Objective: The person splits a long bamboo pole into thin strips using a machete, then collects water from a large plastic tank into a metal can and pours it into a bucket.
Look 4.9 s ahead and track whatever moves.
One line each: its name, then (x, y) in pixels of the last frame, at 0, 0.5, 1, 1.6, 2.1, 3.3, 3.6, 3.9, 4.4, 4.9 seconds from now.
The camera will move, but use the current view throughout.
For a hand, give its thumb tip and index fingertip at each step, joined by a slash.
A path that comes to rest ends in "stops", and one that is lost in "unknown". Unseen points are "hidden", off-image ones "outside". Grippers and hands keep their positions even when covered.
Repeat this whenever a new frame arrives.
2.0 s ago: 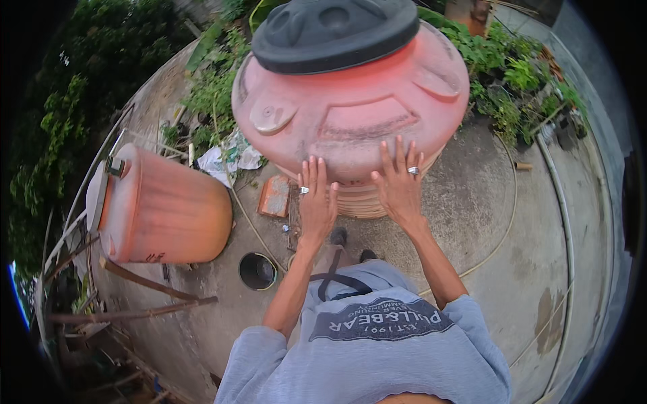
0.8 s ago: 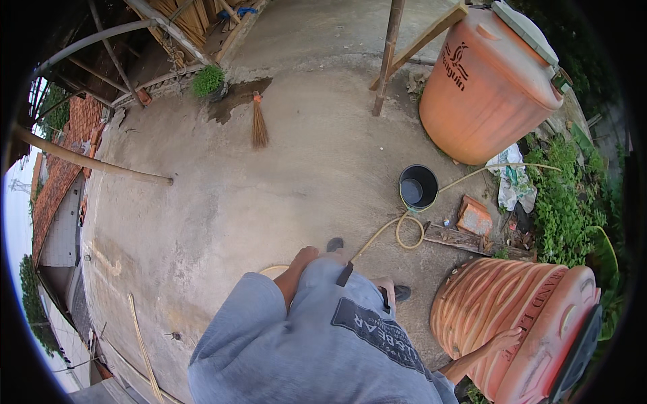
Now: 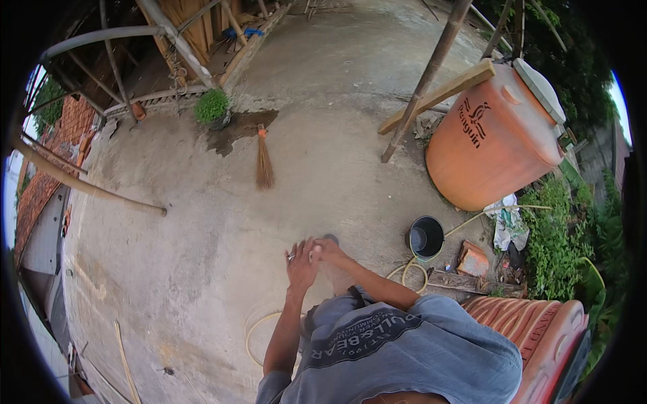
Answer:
machete with black handle: hidden hidden hidden hidden (497, 66) (508, 64) (503, 62) (483, 81) (387, 142) (317, 123)
left hand: (317, 250)/(311, 241) (322, 206)/(322, 196) (267, 212)/(267, 216) (304, 168)/(302, 173) (358, 198)/(354, 208) (368, 197)/(365, 205) (356, 188)/(356, 194) (381, 146)/(370, 143) (368, 157)/(360, 142) (331, 137)/(336, 151)
right hand: (308, 250)/(307, 247) (280, 195)/(272, 184) (422, 259)/(420, 266) (491, 89)/(494, 92) (493, 68)/(498, 64) (509, 66)/(512, 65) (516, 73)/(517, 71) (498, 100)/(500, 96) (408, 126)/(401, 123) (330, 132)/(332, 148)

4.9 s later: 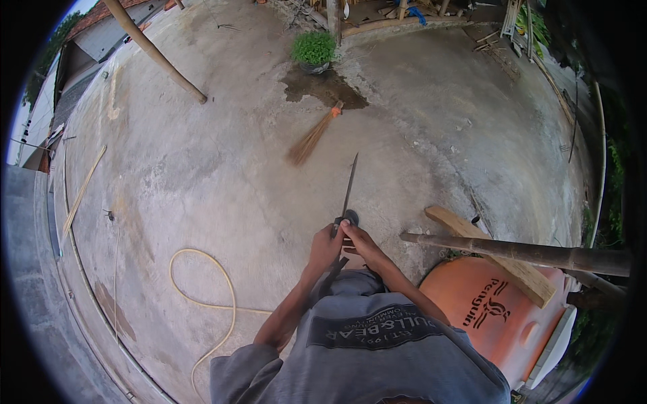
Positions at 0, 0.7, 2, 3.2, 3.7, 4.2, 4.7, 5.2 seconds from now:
machete with black handle: (348, 194) (351, 164) (177, 180) hidden (81, 295) (85, 310) (91, 321) (105, 342)
left hand: (344, 223)/(340, 233) (294, 232)/(293, 234) (232, 272)/(238, 269) (119, 305)/(122, 303) (119, 295)/(120, 292) (99, 345)/(102, 343) (101, 327)/(103, 323) (90, 315)/(96, 313)
right hand: (344, 222)/(339, 228) (352, 184)/(361, 187) (189, 178)/(192, 170) (106, 235)/(108, 228) (83, 291)/(82, 287) (85, 307)/(84, 303) (89, 317)/(89, 315) (104, 338)/(105, 337)

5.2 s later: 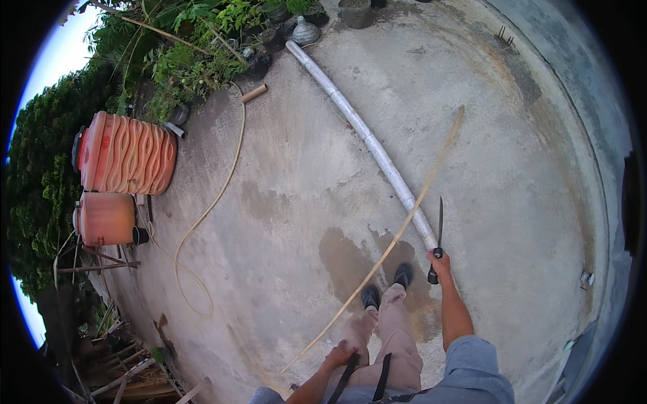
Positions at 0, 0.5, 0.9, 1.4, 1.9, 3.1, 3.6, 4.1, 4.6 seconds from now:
machete with black handle: (439, 239) (396, 226) (375, 263) (308, 272) (299, 163) (189, 92) (214, 48) (244, 22) (173, 96)
long thin bamboo strip: (392, 244) (388, 251) (379, 276) (322, 279) (239, 230) (186, 139) (187, 134) (186, 153) (184, 127)
left hand: (356, 349)/(342, 339) (364, 334)/(341, 322) (355, 335)/(335, 323) (293, 322)/(302, 316) (203, 258)/(213, 255) (153, 138)/(158, 146) (157, 131)/(164, 141) (158, 147)/(160, 158) (156, 123)/(160, 122)
right hand: (427, 255)/(430, 253) (386, 237)/(390, 235) (363, 282)/(366, 281) (302, 305)/(310, 300) (283, 180)/(293, 189) (198, 89)/(204, 83) (210, 58)/(220, 58) (242, 31)/(251, 32) (180, 98)/(186, 92)

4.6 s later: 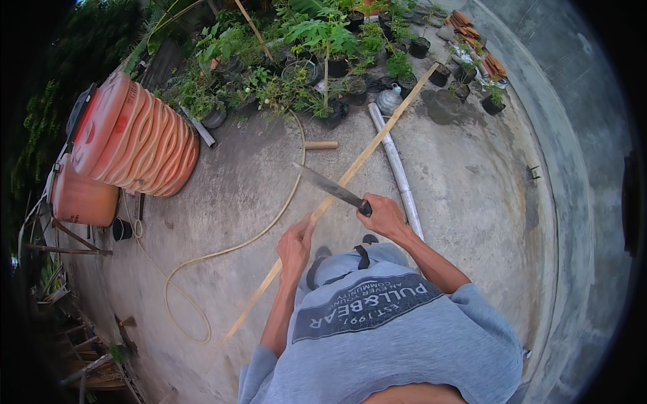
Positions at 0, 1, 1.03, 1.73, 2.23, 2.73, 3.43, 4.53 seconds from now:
machete with black handle: (339, 192) (320, 209) (322, 207) (387, 132) (352, 140) (376, 128) (407, 110) (331, 176)
long thin bamboo strip: (315, 216) (315, 220) (314, 220) (311, 219) (327, 197) (332, 193) (324, 231) (327, 184)
left hand: (314, 224)/(309, 215) (313, 228)/(306, 235) (313, 229)/(306, 236) (282, 278)/(282, 287) (325, 208)/(329, 208) (331, 191)/(331, 205) (315, 250)/(312, 257) (324, 201)/(318, 181)
right hand: (361, 212)/(368, 208) (355, 217)/(359, 210) (356, 216)/(360, 209) (378, 139)/(378, 145) (338, 157)/(339, 162) (381, 161)/(388, 158) (415, 130)/(423, 128) (355, 192)/(362, 187)

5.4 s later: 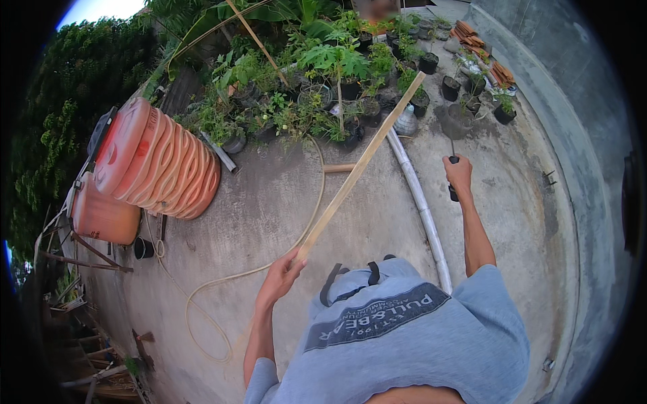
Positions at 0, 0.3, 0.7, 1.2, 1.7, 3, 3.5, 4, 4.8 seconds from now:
machete with black handle: (453, 158) (369, 174) (461, 156) (398, 171) (480, 167) (380, 180) (414, 156) (446, 170) (404, 173)
long thin bamboo strip: (311, 240) (324, 236) (353, 223) (344, 201) (328, 213) (344, 216) (348, 223) (350, 201) (353, 213)
left hand: (308, 262)/(305, 249) (320, 256)/(312, 255) (309, 261)/(305, 245) (345, 207)/(340, 196) (318, 230)/(315, 226) (347, 217)/(345, 228) (352, 227)/(346, 233) (361, 203)/(354, 189) (361, 214)/(354, 202)
right hand: (443, 159)/(447, 166) (393, 191)/(400, 189) (447, 154)/(444, 160) (398, 196)/(405, 202) (465, 168)/(464, 177) (382, 200)/(387, 198) (426, 184)/(430, 184) (429, 173)/(428, 182) (423, 190)/(429, 191)

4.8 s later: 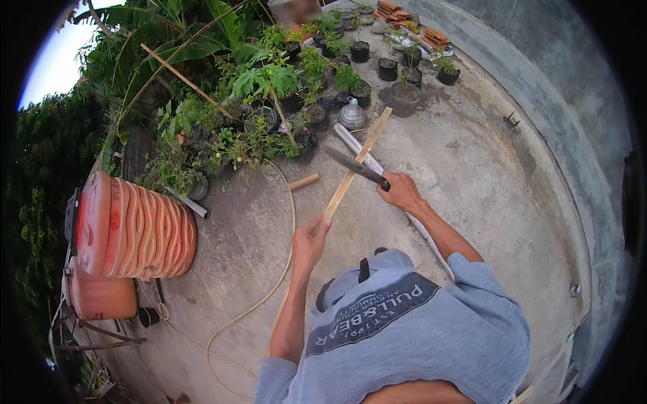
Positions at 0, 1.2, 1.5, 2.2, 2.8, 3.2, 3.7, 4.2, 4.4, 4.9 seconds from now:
machete with black handle: (361, 169) (405, 146) (397, 160) (335, 175) (374, 166) (367, 132) (323, 187) (399, 114) (350, 156) (378, 143)
long thin bamboo strip: (321, 224) (313, 247) (307, 231) (316, 213) (315, 213) (315, 232) (318, 214) (324, 230) (316, 226) (308, 247)
left hand: (328, 223)/(320, 213) (318, 252)/(318, 256) (312, 230)/(306, 215) (325, 208)/(320, 200) (325, 213)/(322, 202) (314, 251)/(307, 237) (322, 220)/(315, 200) (324, 238)/(321, 220) (318, 235)/(316, 217) (300, 268)/(301, 251)
right hand: (385, 179)/(392, 178) (393, 152)/(397, 160) (382, 160)/(383, 170) (363, 187)/(369, 185) (359, 178)/(361, 188) (350, 145)/(353, 151) (346, 197)/(353, 195) (399, 139)/(404, 145) (380, 166)/(386, 168) (402, 154)/(407, 158)

